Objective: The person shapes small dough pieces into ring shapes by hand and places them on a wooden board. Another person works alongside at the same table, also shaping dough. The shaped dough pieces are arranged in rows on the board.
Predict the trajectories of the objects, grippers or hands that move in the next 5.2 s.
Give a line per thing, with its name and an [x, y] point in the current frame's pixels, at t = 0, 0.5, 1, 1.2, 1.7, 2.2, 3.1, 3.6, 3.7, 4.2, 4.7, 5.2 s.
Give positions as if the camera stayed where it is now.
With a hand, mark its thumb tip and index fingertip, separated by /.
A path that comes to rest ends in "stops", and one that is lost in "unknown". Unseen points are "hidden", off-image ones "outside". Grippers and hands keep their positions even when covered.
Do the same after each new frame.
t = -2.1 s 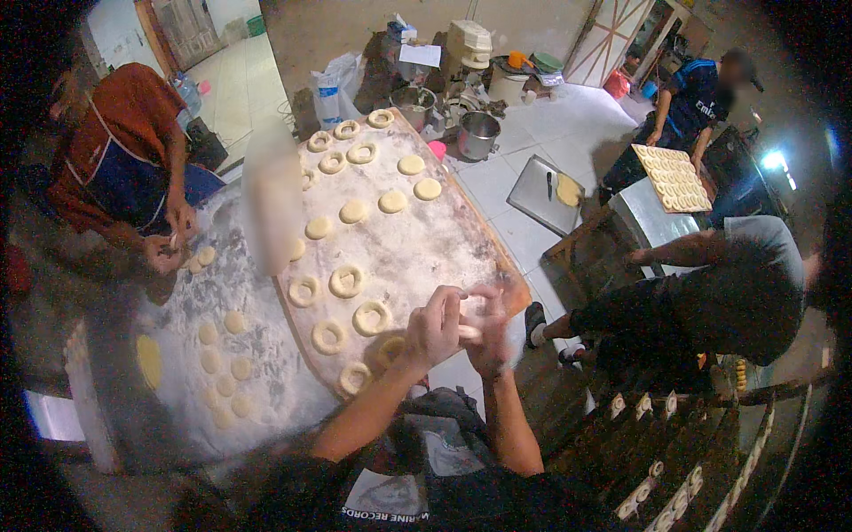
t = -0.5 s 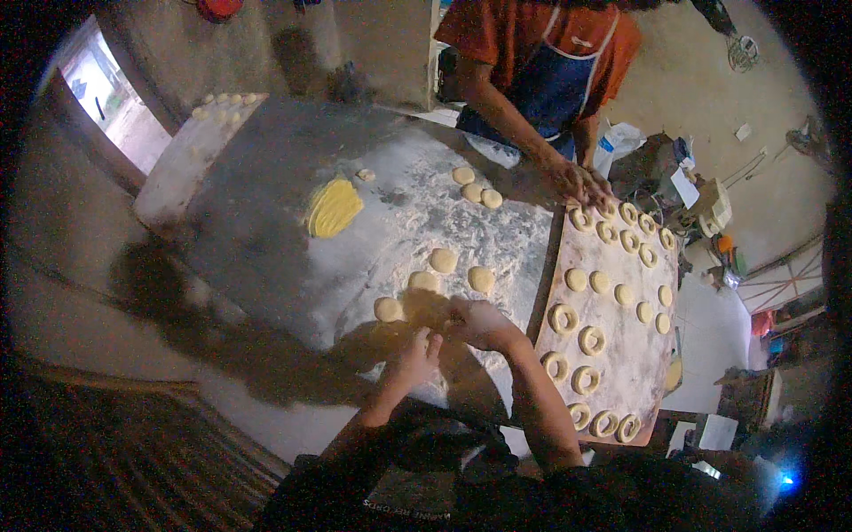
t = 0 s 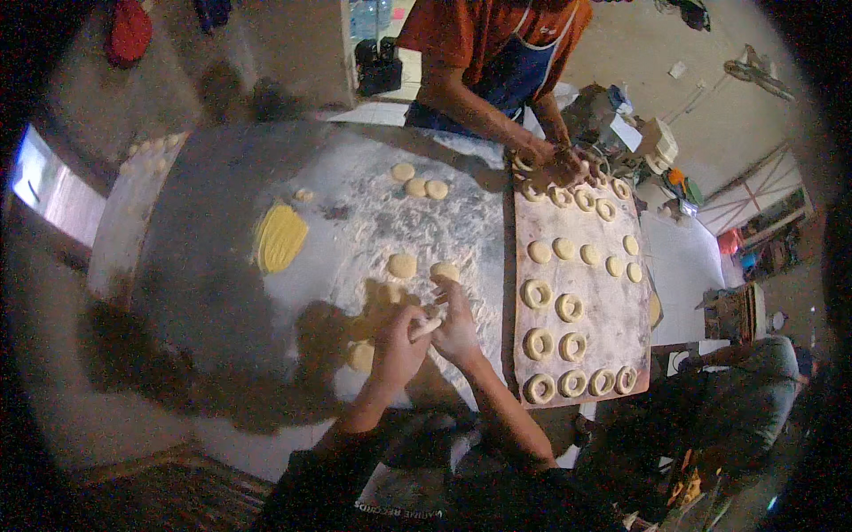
dough ring: [426, 326] [505, 337] [639, 349] [639, 358] [639, 374] stops
dough ring: hidden hidden hidden hidden hidden hidden [404, 358] [410, 355] [405, 349] [502, 347] [611, 360] [611, 350]
left hand: [424, 330]/[421, 313] [482, 324]/[483, 315] [625, 348]/[618, 345] [652, 367]/[647, 364] [642, 358]/[636, 333] [634, 368]/[637, 342] [396, 380]/[388, 378] [416, 367]/[406, 344] [404, 343]/[386, 326] [491, 333]/[489, 322] [589, 333]/[583, 335] [609, 322]/[599, 309]
right hand: [421, 314]/[439, 282] [509, 322]/[502, 298] [642, 368]/[634, 348] [662, 373]/[655, 355] [643, 374]/[657, 374] [638, 377]/[652, 377] [406, 363]/[392, 345] [408, 341]/[419, 301] [402, 359]/[400, 315] [511, 334]/[502, 315] [633, 342]/[612, 324] [619, 322]/[614, 311]

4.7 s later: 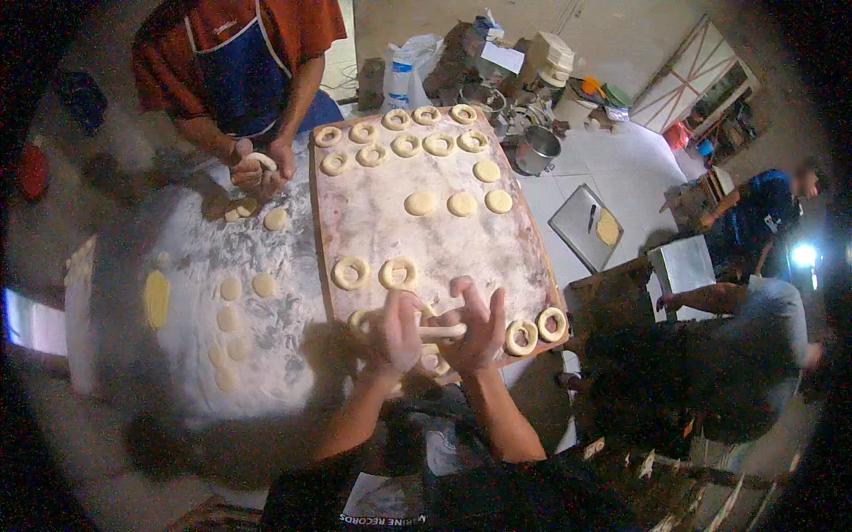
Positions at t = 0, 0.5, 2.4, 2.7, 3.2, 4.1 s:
dough ring: [441, 330] [470, 310] [456, 312] stops
dough ring: hidden hidden [275, 353] [385, 319] [492, 313] [505, 302]
left hand: [411, 301]/[413, 303] [466, 274]/[451, 262] [260, 348]/[252, 326] [372, 304]/[380, 301] [483, 280]/[482, 279] [383, 320]/[362, 284]
right hand: [473, 297]/[445, 281] [473, 271]/[482, 257] [279, 321]/[277, 306] [378, 313]/[377, 277] [515, 282]/[496, 272] [390, 313]/[387, 284]

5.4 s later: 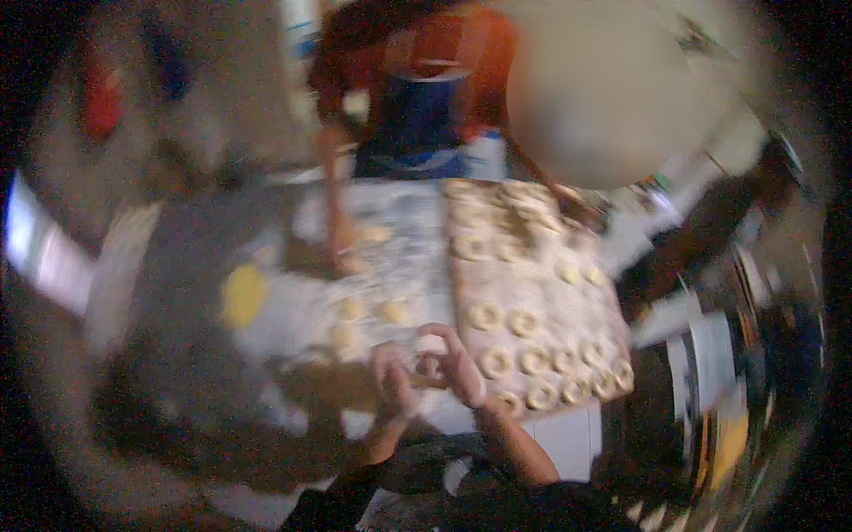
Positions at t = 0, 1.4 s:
dough ring: [423, 364] [599, 349]
left hand: [404, 358]/[407, 349] [591, 336]/[592, 321]
right hand: [430, 354]/[429, 337] [604, 338]/[626, 324]

